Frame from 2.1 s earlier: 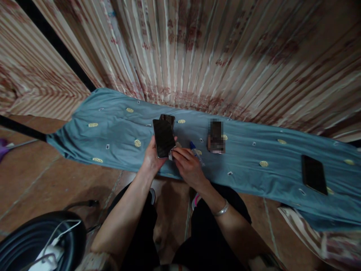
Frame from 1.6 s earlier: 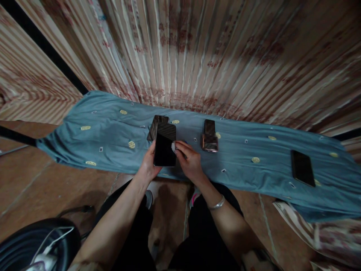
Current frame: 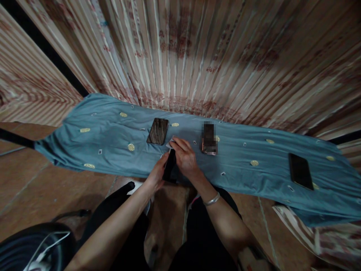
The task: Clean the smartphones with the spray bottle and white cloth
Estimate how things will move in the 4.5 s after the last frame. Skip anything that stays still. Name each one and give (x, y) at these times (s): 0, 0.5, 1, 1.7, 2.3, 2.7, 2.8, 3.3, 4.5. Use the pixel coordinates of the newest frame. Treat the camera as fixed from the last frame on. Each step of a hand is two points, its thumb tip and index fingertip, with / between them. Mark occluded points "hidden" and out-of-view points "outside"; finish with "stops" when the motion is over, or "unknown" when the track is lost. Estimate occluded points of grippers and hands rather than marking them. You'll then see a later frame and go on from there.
black smartphone: (170, 163) (174, 164) (172, 164) (168, 156) (165, 165) (161, 161) (161, 161) (165, 163) (167, 164)
white cloth: (170, 144) (173, 144) (172, 143) (177, 141) (167, 141) (161, 142) (161, 142) (165, 141) (168, 140)
left hand: (170, 153)/(173, 154) (174, 153)/(177, 154) (172, 153)/(175, 151) (163, 149)/(171, 150) (161, 150)/(171, 151) (154, 148)/(166, 147) (153, 148)/(165, 146) (160, 147)/(170, 147) (165, 149)/(173, 148)
right hand: (175, 150)/(166, 143) (180, 148)/(171, 141) (179, 147)/(170, 139) (181, 146)/(173, 136) (173, 149)/(164, 139) (164, 156)/(153, 150) (163, 157)/(153, 151) (169, 150)/(161, 142) (172, 151)/(164, 138)

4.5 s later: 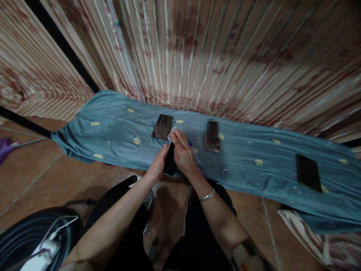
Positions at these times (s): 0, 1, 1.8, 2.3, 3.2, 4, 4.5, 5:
black smartphone: (170, 157) (167, 145) (162, 139) (159, 138) (160, 141) (154, 142) (161, 151) (164, 159)
white cloth: (171, 134) (175, 138) (170, 148) (170, 156) (157, 153) (151, 158) (156, 148) (161, 137)
left hand: (169, 142)/(176, 142) (160, 139)/(168, 137) (154, 136)/(161, 135) (149, 135)/(164, 131) (152, 139)/(165, 134) (144, 141)/(159, 141) (149, 145)/(162, 148) (160, 149)/(167, 143)
right hand: (176, 145)/(168, 132) (178, 143)/(173, 134) (175, 154)/(167, 143) (173, 157)/(165, 151) (159, 159)/(152, 157) (154, 161)/(144, 158) (162, 155)/(151, 149) (164, 148)/(155, 140)

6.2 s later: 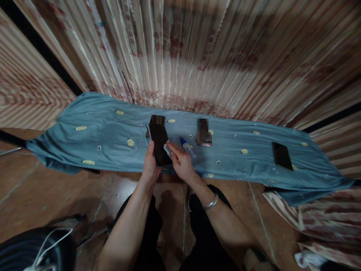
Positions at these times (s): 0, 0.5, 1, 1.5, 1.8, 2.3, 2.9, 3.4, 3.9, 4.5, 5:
black smartphone: (161, 145) (156, 144) (160, 143) (163, 140) (165, 138) (171, 142) (171, 148) (174, 148) (169, 145) (163, 142) (158, 140)
white cloth: (167, 149) (164, 153) (159, 158) (163, 150) (166, 145) (169, 135) (170, 130) (173, 131) (176, 134) (167, 142) (165, 150)
left hand: (153, 139)/(161, 139) (150, 139)/(161, 141) (144, 139)/(161, 139) unknown
right hand: (171, 153)/(164, 143) (169, 157)/(160, 152) (163, 164)/(154, 158) (164, 155)/(158, 149) (167, 147)/(162, 143) (170, 138)/(167, 132) (171, 139)/(167, 128) (177, 136)/(175, 122) (179, 136)/(177, 127) (171, 146)/(166, 138) (171, 155)/(163, 145)

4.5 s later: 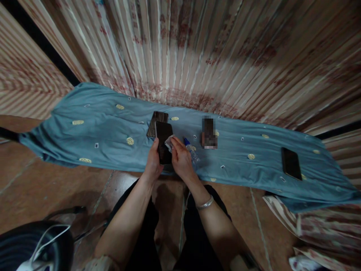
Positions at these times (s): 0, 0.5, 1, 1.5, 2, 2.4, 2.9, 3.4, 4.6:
black smartphone: (164, 142) (160, 140) (161, 141) (163, 141) (165, 140) (168, 143) (173, 150) (174, 156) (161, 143)
white cloth: (169, 142) (167, 152) (169, 159) (161, 158) (162, 157) (165, 150) (168, 144) (174, 139) (165, 153)
left hand: (158, 138)/(166, 137) (152, 135)/(163, 133) (150, 137)/(165, 134) unknown
right hand: (173, 147)/(168, 138) (173, 157)/(165, 146) (173, 158)/(168, 152) (165, 160)/(158, 157) (166, 159)/(158, 155) (170, 152)/(162, 148) (173, 151)/(166, 140) (180, 144)/(174, 133) (170, 158)/(163, 149)

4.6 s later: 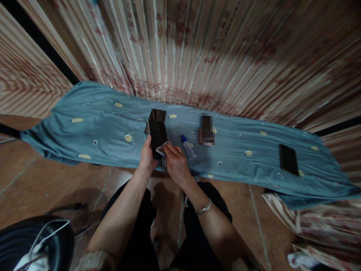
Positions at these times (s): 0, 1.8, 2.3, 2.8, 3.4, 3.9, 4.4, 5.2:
black smartphone: (158, 139) hidden (170, 152) (172, 150) (165, 150) (161, 144) (155, 138) (152, 140)
white cloth: (162, 150) (160, 146) (171, 137) (179, 135) (177, 141) (173, 146) (167, 154) (164, 158)
right hand: (168, 154)/(161, 146) (163, 155)/(154, 146) (174, 142)/(168, 130) (182, 138)/(176, 128) (179, 140)/(173, 133) (175, 144)/(168, 137) (170, 151)/(163, 145) (166, 158)/(159, 153)

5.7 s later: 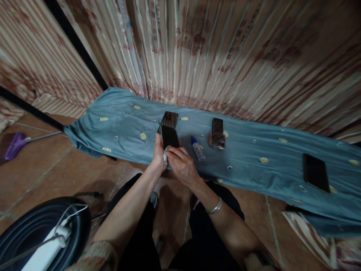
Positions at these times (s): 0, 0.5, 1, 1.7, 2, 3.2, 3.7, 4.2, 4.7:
black smartphone: (170, 140) (174, 147) (178, 155) (181, 157) (182, 156) (177, 146) (174, 144) (168, 140) (165, 138)
white cloth: (166, 154) (173, 144) (179, 134) (182, 137) (186, 135) (185, 143) (182, 143) (177, 154) (177, 164)
right hand: (169, 156)/(162, 154) (174, 150)/(166, 142) (179, 144)/(173, 133) (187, 139)/(180, 127) (189, 138)/(183, 126) (186, 140)/(181, 135) (183, 141)/(179, 137) (178, 147)/(173, 143) (175, 155)/(173, 153)

